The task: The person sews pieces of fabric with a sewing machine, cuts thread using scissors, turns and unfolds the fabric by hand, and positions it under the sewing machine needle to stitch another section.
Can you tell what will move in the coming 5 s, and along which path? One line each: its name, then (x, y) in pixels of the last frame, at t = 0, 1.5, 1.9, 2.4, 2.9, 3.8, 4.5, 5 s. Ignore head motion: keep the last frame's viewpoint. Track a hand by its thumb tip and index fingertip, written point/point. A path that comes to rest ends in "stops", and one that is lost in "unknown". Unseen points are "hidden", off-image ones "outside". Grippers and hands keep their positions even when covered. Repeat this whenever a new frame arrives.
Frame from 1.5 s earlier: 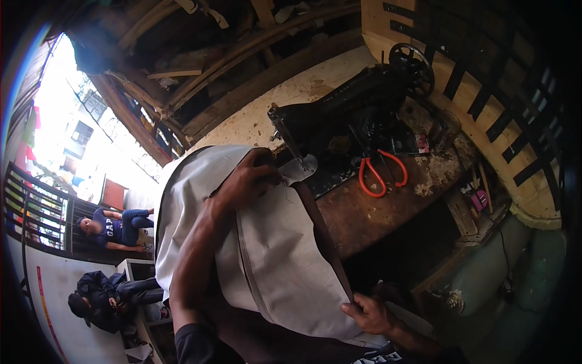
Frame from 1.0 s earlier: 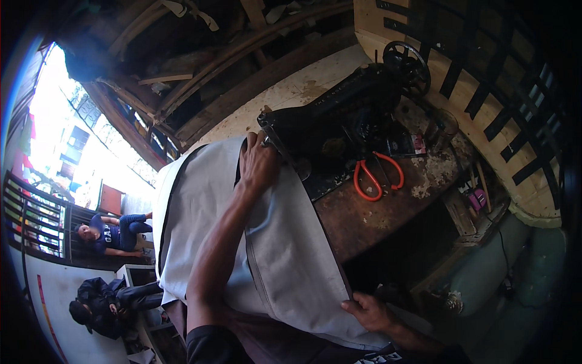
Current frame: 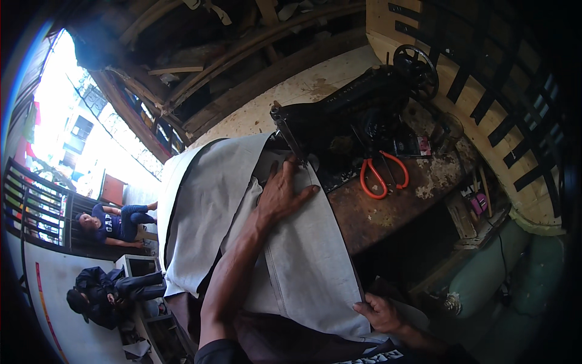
grey and maroon fabric seat cover: (259, 246) (265, 242) (252, 245) (246, 237) (256, 237) (258, 237) (252, 235) (250, 233)
orange-handled scissors: (379, 165) (379, 165) (379, 165) (379, 165) (379, 165) (359, 203) (397, 171) (397, 171)
left hand: (315, 191)/(296, 160) (314, 184)/(306, 172) (307, 172)/(303, 162) (285, 176)/(284, 167) (319, 189)/(321, 185) (297, 171)/(296, 170) (304, 166)/(304, 162) (307, 164)/(306, 162)
right hand: (353, 310)/(352, 308) (355, 158)/(355, 155) (254, 193)/(255, 183) (274, 247)/(277, 241) (395, 176)/(393, 152) (348, 207)/(357, 196) (324, 215)/(325, 195) unknown

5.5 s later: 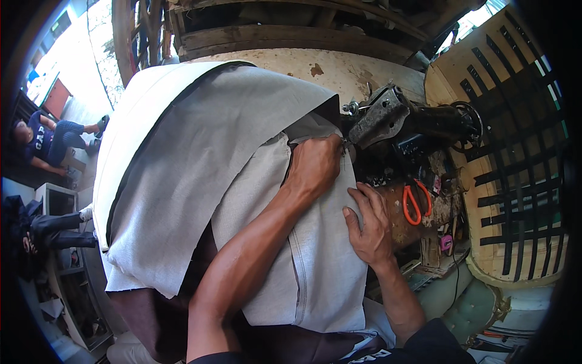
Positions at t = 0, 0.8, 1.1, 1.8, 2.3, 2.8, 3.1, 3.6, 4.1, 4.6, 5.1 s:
grey and maroon fabric seat cover: (227, 205) (226, 206) (229, 204) (242, 204) (250, 208) (251, 209) (252, 215) (223, 256) (213, 265) (190, 303) (197, 301)
left hand: (339, 149)/(336, 147) (337, 150)/(335, 148) (336, 150)/(332, 149) (338, 154)/(339, 123) (333, 149)/(341, 132) (351, 147)/(345, 150) (334, 136)/(331, 136) (104, 206)/(91, 161) (133, 290)/(100, 267) (141, 350)/(134, 343) unknown
right hand: (347, 211)/(353, 192) (347, 210)/(353, 190) (354, 183)/(360, 166) (362, 156)/(362, 149) (374, 170)/(367, 166) (347, 187)/(344, 183) (359, 224)/(357, 221) (273, 151)/(254, 131) (184, 249)/(134, 250) (49, 151)/(56, 136) (30, 151)/(29, 133)

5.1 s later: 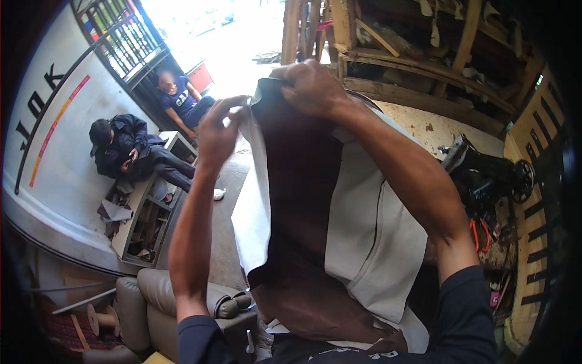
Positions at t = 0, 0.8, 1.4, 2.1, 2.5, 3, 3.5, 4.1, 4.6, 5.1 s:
grey and maroon fabric seat cover: (323, 218) (349, 211) (347, 223) (323, 212) (333, 192) (384, 233) (336, 267) (353, 257) (345, 262) (371, 237)
left hand: (241, 111)/(237, 92) (346, 121)/(347, 111) (302, 211)/(300, 202) (259, 123)/(253, 121) (274, 76)/(264, 79) (282, 163)/(287, 137) (361, 145)/(369, 119) (311, 103)/(319, 67) (340, 214)/(341, 192) (228, 127)/(236, 95)
right hand: (278, 84)/(271, 77) (351, 130)/(333, 104) (340, 104)/(344, 96) (396, 194)/(395, 186) (447, 301)/(455, 288) unknown

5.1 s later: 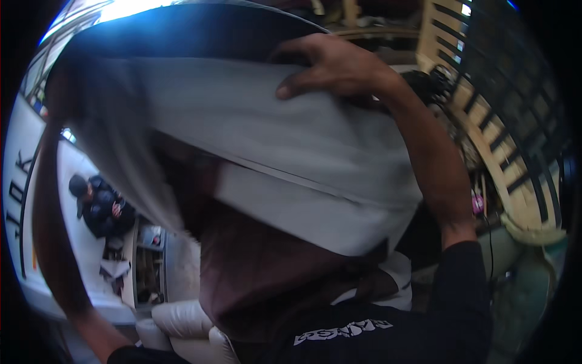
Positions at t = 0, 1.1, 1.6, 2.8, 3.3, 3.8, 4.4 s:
grey and maroon fabric seat cover: (264, 173) (246, 137) (239, 230) (264, 225) (270, 231) (271, 222) (269, 241)
right hand: (279, 80)/(283, 53) outside (338, 291)/(323, 280) (292, 100)/(292, 104) (257, 115)/(256, 123) (251, 111)/(249, 120) (263, 136)/(262, 140)

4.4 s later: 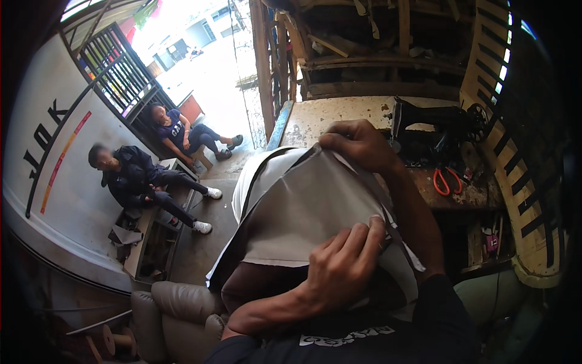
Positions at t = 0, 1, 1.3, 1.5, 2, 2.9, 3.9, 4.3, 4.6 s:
grey and maroon fabric seat cover: (309, 232) (305, 229) (304, 233) (297, 235) (297, 236) (310, 225) (248, 193) (260, 222) (331, 228)
left hand: (366, 239)/(369, 220) (245, 186)/(237, 181) (282, 228)/(273, 221) (278, 267)/(272, 262) (266, 242)/(259, 236) (215, 231)/(216, 225) (48, 186)/(49, 185) (128, 81)/(127, 81) (326, 82)/(328, 84)
right hand: (322, 139)/(319, 144) (266, 139)/(268, 133) (326, 173)/(326, 165) (331, 188)/(330, 181) (321, 179)/(323, 170) (368, 123)/(368, 115) (328, 85)/(327, 78) (461, 211)/(463, 207) (425, 314)/(425, 315)

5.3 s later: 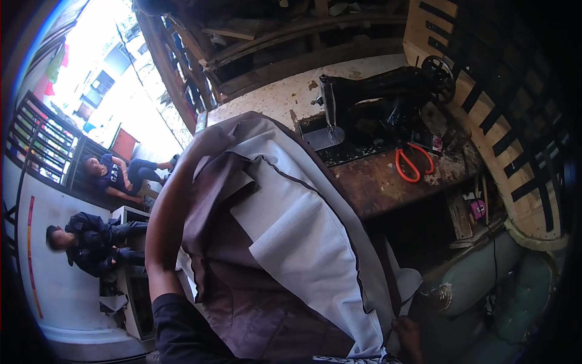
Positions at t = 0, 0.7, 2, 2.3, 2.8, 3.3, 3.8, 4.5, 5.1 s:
grey and maroon fabric seat cover: (286, 241) (291, 235) (283, 256) (305, 268) (281, 286) (198, 301) (255, 303) (286, 308) (268, 308)
left hand: (236, 138)/(220, 142) (239, 98)/(234, 99) (195, 137)/(185, 134) (216, 189)/(206, 179) (169, 309)/(182, 285) unknown
right hand: (394, 324)/(394, 324) (394, 323)/(395, 323) (401, 295)/(407, 303) (439, 230)/(441, 221) (149, 40)/(170, 58) (52, 175)/(76, 158) (268, 220)/(268, 225) (315, 281)/(303, 245) (293, 282)/(295, 271)

